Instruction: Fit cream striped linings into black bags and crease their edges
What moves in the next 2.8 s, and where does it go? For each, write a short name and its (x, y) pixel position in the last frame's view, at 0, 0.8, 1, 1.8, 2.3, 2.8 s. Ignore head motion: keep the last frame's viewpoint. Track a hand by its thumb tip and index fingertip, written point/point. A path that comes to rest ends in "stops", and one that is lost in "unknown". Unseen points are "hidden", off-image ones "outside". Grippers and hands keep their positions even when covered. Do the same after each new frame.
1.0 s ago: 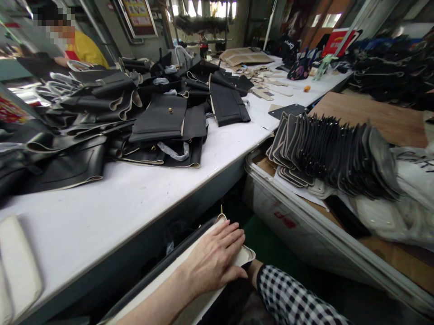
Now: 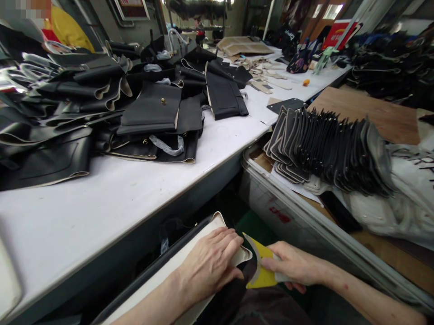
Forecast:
yellow notched scraper: (263, 266) (262, 270) (261, 270) (256, 272) (252, 272) (249, 271)
black bag with cream striped lining: (173, 280) (201, 269) stops
left hand: (245, 279)/(243, 247) (242, 255)/(255, 232) (243, 254)/(249, 239) (242, 248)/(241, 241) (241, 248)/(241, 240) (241, 247)/(240, 237)
right hand: (259, 260)/(265, 271) (259, 263)/(273, 274) (257, 262)/(271, 274) (252, 262)/(257, 277) (247, 262)/(249, 276) (243, 256)/(244, 276)

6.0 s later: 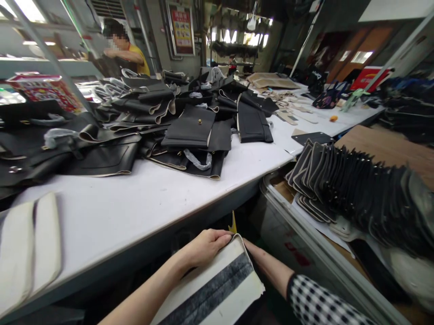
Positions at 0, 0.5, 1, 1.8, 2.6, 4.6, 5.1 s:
yellow notched scraper: (233, 225) hidden hidden (246, 232) (246, 247) (223, 250) (142, 296)
black bag with cream striped lining: (210, 291) (214, 288) (215, 284) (216, 283) (213, 291) outside outside
left hand: (232, 236)/(238, 241) (231, 236)/(236, 243) (231, 239)/(232, 241) (231, 241)/(233, 232) (232, 240)/(226, 252) (142, 252)/(150, 251) unknown

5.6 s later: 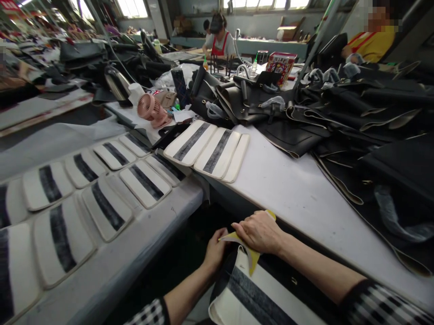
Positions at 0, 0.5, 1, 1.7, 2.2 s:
yellow notched scraper: (248, 250) (249, 250) (252, 254) (259, 273) (267, 275)
black bag with cream striped lining: (271, 312) (263, 303) (265, 303) (271, 316) (267, 306)
right hand: (234, 224)/(248, 235) (230, 227)/(244, 236) (231, 232)/(245, 238) (236, 244)/(251, 253) (248, 245)/(260, 259)

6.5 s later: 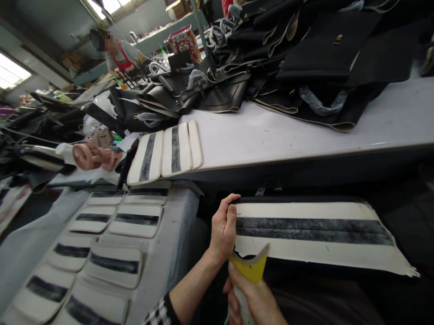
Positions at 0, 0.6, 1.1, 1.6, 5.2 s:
yellow notched scraper: hidden (254, 264) (261, 267) (289, 250) (287, 136)
black bag with cream striped lining: (315, 233) (315, 230) (324, 234) (315, 242) (310, 248)
left hand: (232, 205)/(239, 197) (234, 204)/(240, 197) (260, 210)/(249, 195) (216, 212)/(217, 194) (241, 215)/(235, 194)

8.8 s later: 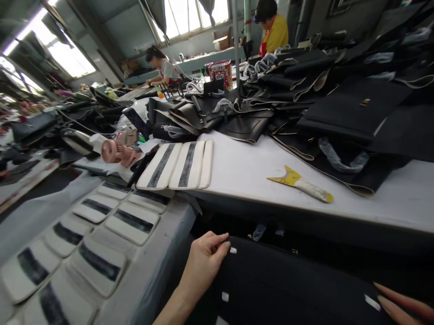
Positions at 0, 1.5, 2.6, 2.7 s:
black base panel with metal feet: (298, 291) (302, 315) (281, 304) (281, 297)
left hand: (230, 241)/(233, 236) (231, 264)/(221, 271) (226, 262)/(215, 271) unknown

